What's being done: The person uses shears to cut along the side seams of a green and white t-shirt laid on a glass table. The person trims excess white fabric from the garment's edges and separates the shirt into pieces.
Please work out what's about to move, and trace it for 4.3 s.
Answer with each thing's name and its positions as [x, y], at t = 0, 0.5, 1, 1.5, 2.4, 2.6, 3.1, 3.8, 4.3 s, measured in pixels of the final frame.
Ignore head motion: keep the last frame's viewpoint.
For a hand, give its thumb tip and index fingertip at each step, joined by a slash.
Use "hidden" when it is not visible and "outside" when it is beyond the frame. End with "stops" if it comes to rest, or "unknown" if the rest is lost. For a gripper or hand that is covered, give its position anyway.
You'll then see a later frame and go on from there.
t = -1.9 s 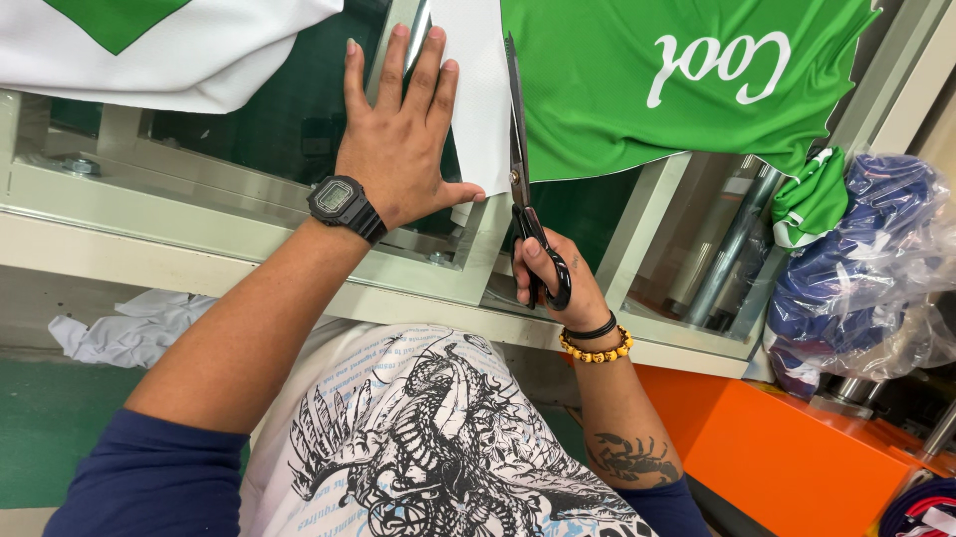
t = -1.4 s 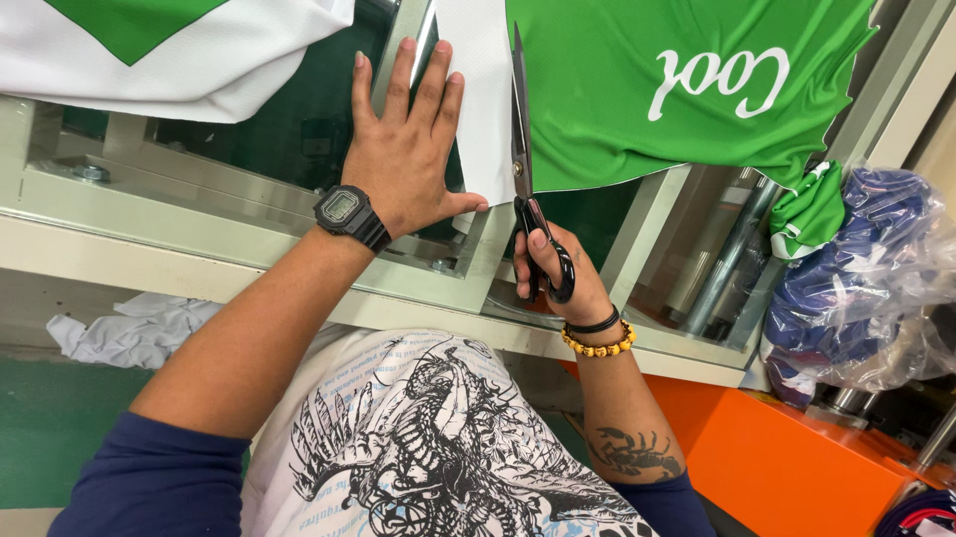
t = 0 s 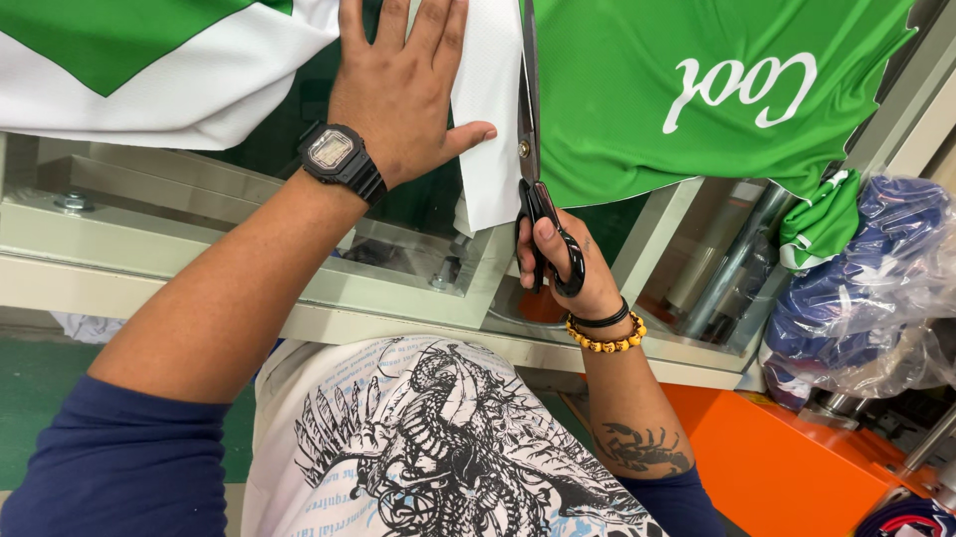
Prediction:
black-handled shears: [527, 151] [527, 148] [529, 124] [526, 123] [523, 100] [527, 83] [692, 257] [688, 300] [727, 345]
green fabric panel printed "Cool": [699, 100] [699, 100] [699, 100] [699, 100] [699, 100] [699, 100] [699, 100] [699, 100] [735, 92]
white fabric strip: [490, 107] [490, 107] [490, 107] [490, 107] [490, 107] [490, 107] [491, 83] hidden hidden
left hand: [489, 124]/outside [493, 126]/outside [495, 124]/outside [495, 123]/outside [492, 127]/outside [496, 126]/outside [506, 138]/outside [267, 337]/[265, 314] [534, 158]/[543, 106]
right hand: [545, 219]/[521, 240] [537, 217]/[525, 243] [551, 194]/[523, 218] [540, 193]/[523, 221] [544, 169]/[518, 200] [551, 153]/[521, 186] [639, 388]/[603, 316] [626, 323]/[628, 323] [677, 348]/[666, 350]

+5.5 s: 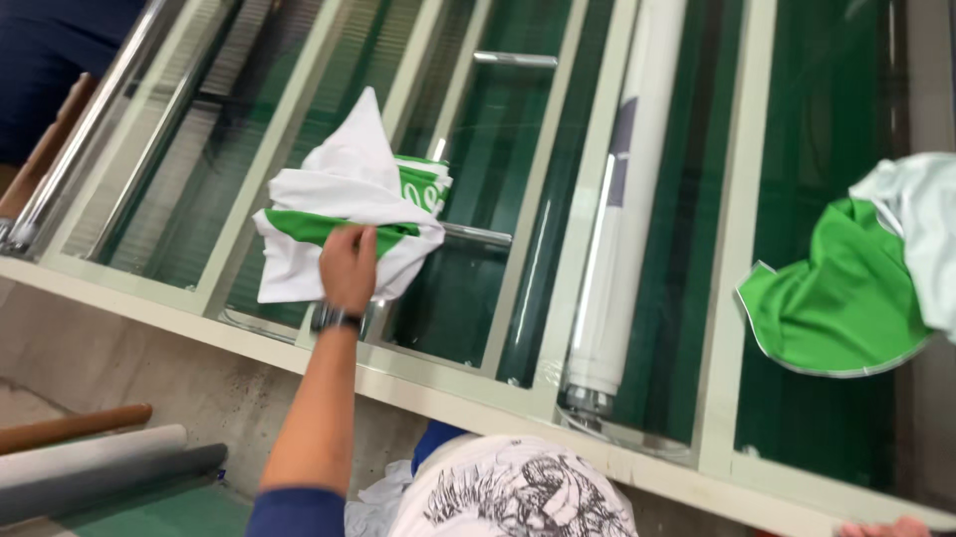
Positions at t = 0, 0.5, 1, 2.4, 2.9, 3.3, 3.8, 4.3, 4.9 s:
black-handled shears: hidden [826, 278] hidden [601, 230] [491, 308] [870, 157] [744, 292] [685, 319] [737, 365]
white fabric with green "Elegance" panel: [347, 216] [316, 220] [359, 270] [210, 259] [263, 288] [544, 166] [652, 127] [626, 134] [619, 190]
left hand: [378, 223]/[376, 224] [425, 236]/[414, 230] [504, 368]/[511, 346] [291, 200]/[315, 183] unknown
right hand: [933, 496]/[923, 505] [787, 326]/[832, 324] unknown

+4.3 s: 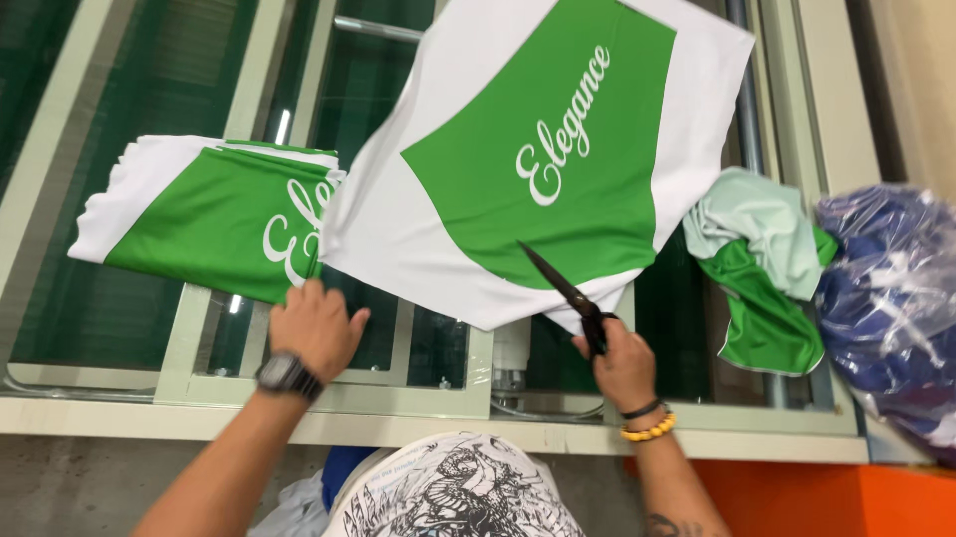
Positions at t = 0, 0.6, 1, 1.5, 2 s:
black-handled shears: [580, 301] [620, 334] [642, 349] [619, 382] [643, 410]
white fabric with green "Elegance" panel: [553, 142] [548, 197] stops
left hand: [374, 311]/[343, 301] [448, 324]/[442, 274] [432, 342]/[421, 289] [439, 386]/[438, 329] [453, 391]/[460, 337]
right hand: [578, 339]/[597, 326] [613, 375]/[641, 364] [630, 388]/[660, 380] [624, 414]/[646, 406] [588, 468]/[607, 456]

